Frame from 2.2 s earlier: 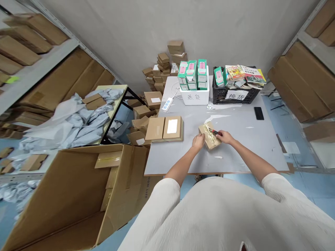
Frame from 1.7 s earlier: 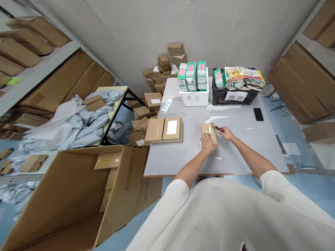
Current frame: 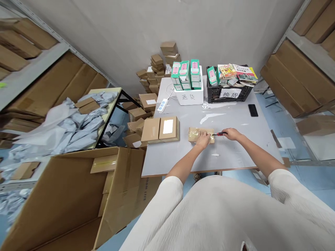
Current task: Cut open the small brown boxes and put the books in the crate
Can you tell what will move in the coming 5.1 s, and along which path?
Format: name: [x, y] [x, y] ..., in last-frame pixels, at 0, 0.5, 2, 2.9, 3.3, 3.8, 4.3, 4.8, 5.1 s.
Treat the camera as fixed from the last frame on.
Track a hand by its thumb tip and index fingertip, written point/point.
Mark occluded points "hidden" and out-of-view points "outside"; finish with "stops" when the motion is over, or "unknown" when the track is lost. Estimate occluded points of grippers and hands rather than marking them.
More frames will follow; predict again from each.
red and black utility knife: [221, 133] [220, 133] [224, 141] [223, 138] [223, 137] [220, 137] [222, 136] [227, 133] [230, 134]
left hand: [208, 143]/[210, 137] [208, 143]/[210, 136] [208, 143]/[210, 136] [207, 135]/[209, 129] [208, 133]/[209, 128] [208, 133]/[210, 128] [208, 134]/[210, 128] [207, 136]/[207, 129] [207, 138]/[206, 130]
right hand: [223, 134]/[222, 135] [221, 134]/[221, 135] [220, 142]/[221, 142] [224, 140]/[221, 136] [223, 140]/[220, 136] [222, 139]/[220, 135] [224, 139]/[222, 134] [228, 137]/[228, 134] [229, 138]/[231, 137]

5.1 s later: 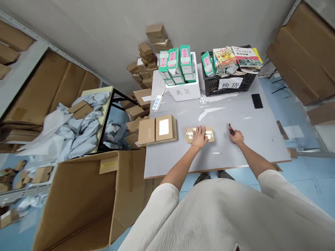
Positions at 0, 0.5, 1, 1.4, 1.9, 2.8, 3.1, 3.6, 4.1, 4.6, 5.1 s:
small taped brown box: [200, 135] [200, 134] [197, 138] [190, 141] [190, 140] [192, 144] [193, 143] [193, 143] [192, 141] stops
left hand: [205, 136]/[205, 128] [205, 137]/[204, 129] [192, 139]/[190, 129] [192, 140]/[189, 131] [192, 141]/[192, 137] [193, 147]/[194, 142] [193, 148]/[194, 141] [193, 148]/[194, 135] [193, 146]/[193, 131] [194, 146]/[192, 138] [194, 146]/[190, 139]
right hand: [230, 134]/[232, 132] [229, 133]/[233, 130] [212, 134]/[210, 127] [211, 126]/[213, 123] [210, 127]/[209, 126] [209, 133]/[208, 123] [219, 133]/[217, 126] [212, 133]/[208, 127] [212, 134]/[208, 129] [204, 135]/[202, 131] unknown

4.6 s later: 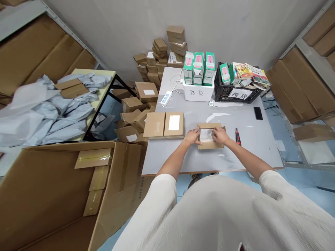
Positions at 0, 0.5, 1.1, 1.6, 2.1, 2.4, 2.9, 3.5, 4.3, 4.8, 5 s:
small green and white book: hidden hidden [205, 137] [207, 133] [210, 127] [207, 127] [199, 129] [196, 130] [197, 130] [206, 131] [209, 132]
white foam wrapping sheet: [207, 135] [207, 135] [207, 135] [207, 130] [220, 123] [221, 124] [217, 124] [208, 133] [210, 132] hidden hidden
left hand: [202, 145]/[200, 137] [202, 146]/[199, 138] [201, 145]/[199, 137] [201, 145]/[199, 126] [207, 127]/[205, 126] [205, 127]/[202, 124] [196, 127]/[195, 125] [193, 128]/[192, 127] [195, 129]/[192, 127] unknown

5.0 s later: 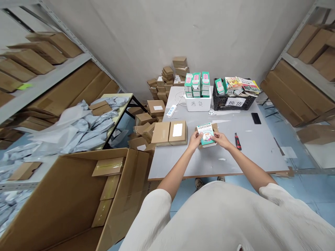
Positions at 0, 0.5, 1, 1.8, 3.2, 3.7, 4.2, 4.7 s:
small green and white book: [206, 135] [209, 131] [209, 136] [208, 131] [219, 123] [236, 109] [242, 99] [245, 92]
left hand: [204, 132]/[201, 131] [208, 130]/[208, 131] [205, 130]/[204, 131] [206, 130]/[207, 131] [218, 130]/[216, 127] [232, 116]/[227, 110] [238, 108]/[234, 101] [240, 101]/[237, 95]
right hand: [209, 137]/[208, 135] [209, 139]/[207, 132] [212, 138]/[210, 136] [209, 140]/[206, 135] [224, 131]/[224, 129] [239, 116]/[238, 113] [246, 105]/[243, 103] [248, 98]/[245, 98]

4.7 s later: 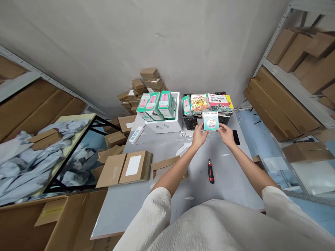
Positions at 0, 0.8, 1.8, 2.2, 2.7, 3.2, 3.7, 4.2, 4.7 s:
small taped brown box: [167, 170] [167, 170] [167, 170] [167, 170] [167, 170] [171, 172] [175, 171] [177, 170] [178, 166]
small green and white book: [211, 121] [213, 106] [213, 102] [215, 106] stops
white foam wrapping sheet: [162, 174] [162, 174] [162, 174] [162, 174] [162, 174] [162, 174] [167, 179] stops
left hand: [208, 130]/[206, 121] [215, 120]/[217, 115] [215, 120]/[218, 113] [215, 123]/[218, 114] [202, 138]/[204, 130] [172, 161]/[174, 152] [163, 177]/[161, 164] [162, 182]/[162, 174] [165, 178]/[164, 174]
right hand: [216, 128]/[216, 124] [218, 110]/[218, 110] [217, 116]/[214, 106] [219, 117]/[216, 109] [213, 132]/[209, 127] [198, 150]/[194, 145] [190, 169]/[193, 160] [184, 173]/[186, 167] [184, 170]/[186, 173]

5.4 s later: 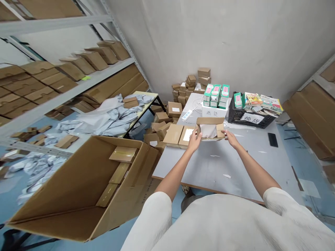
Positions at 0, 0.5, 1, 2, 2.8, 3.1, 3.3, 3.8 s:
small taped brown box: [210, 130] [180, 125] [165, 123] [175, 116] stops
white foam wrapping sheet: [209, 130] [159, 126] [134, 119] hidden hidden hidden hidden hidden
small brown box with white label: [187, 137] [187, 137] [187, 137] [188, 139] [193, 140] [199, 142] [202, 144] [209, 145]
left hand: [200, 133]/[198, 129] [157, 130]/[156, 126] [133, 123]/[132, 121] [170, 131]/[171, 129] [188, 152]/[193, 145] [192, 155]/[198, 149] [195, 157]/[201, 152] [203, 159]/[207, 153]
right hand: [225, 129]/[220, 131] [183, 123]/[183, 123] [158, 117]/[161, 115] [187, 132]/[189, 131] [196, 146]/[195, 140] [202, 149]/[201, 143] [206, 151]/[205, 145] [213, 151]/[212, 145]

